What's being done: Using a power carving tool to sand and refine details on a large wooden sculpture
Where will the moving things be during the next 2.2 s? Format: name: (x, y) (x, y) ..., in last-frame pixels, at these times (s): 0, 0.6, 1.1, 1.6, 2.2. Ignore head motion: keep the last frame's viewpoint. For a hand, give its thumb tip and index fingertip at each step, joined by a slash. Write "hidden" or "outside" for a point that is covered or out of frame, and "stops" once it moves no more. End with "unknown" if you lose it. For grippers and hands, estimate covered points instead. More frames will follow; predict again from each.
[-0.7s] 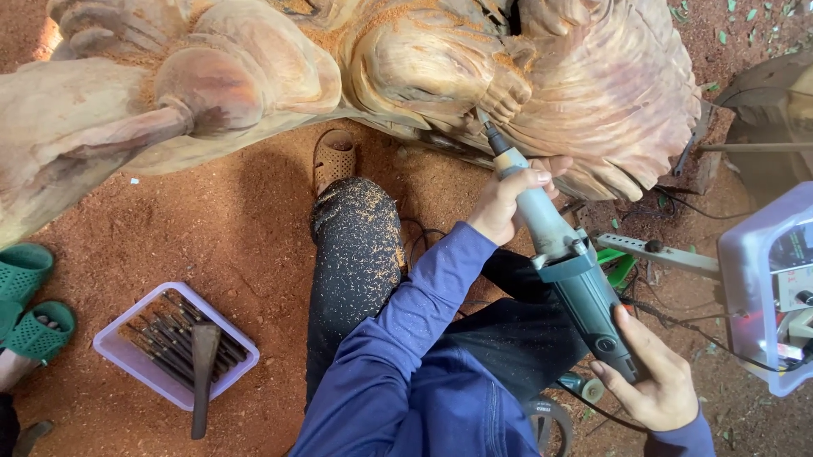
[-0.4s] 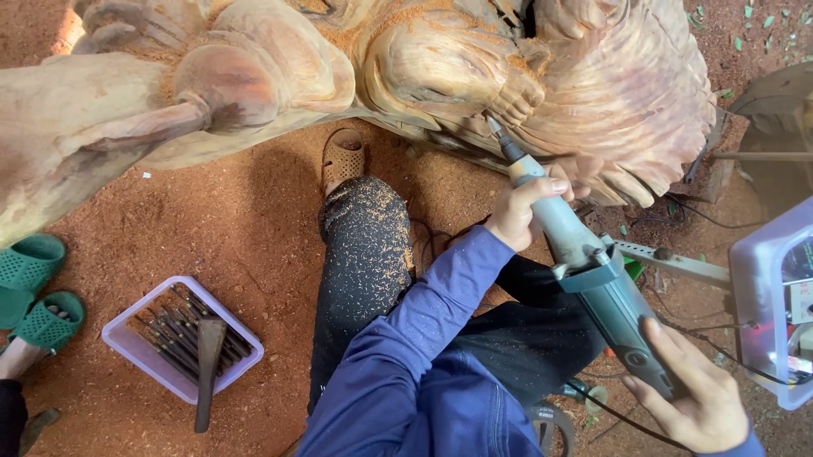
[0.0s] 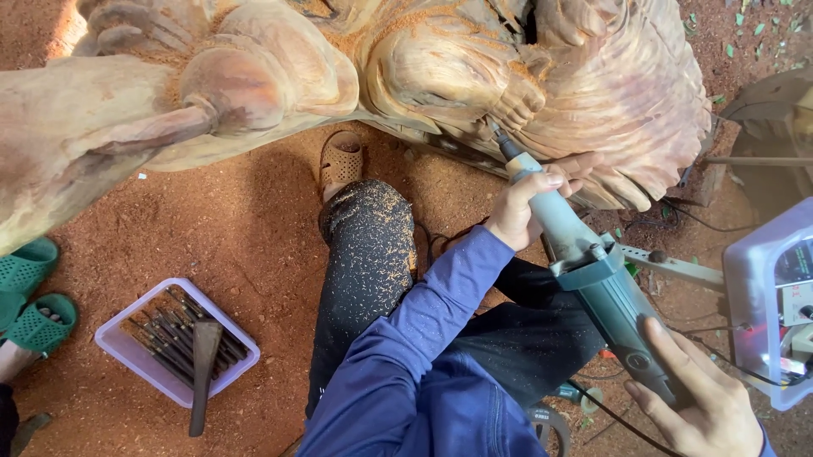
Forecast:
left hand: (558, 180)/(560, 196) (563, 179)/(564, 194) (565, 178)/(567, 195) (569, 174)/(586, 168) (572, 173)/(564, 186)
right hand: (633, 392)/(649, 321) (636, 388)/(654, 320) (636, 388)/(657, 321) (632, 374)/(657, 308) (634, 367)/(657, 305)

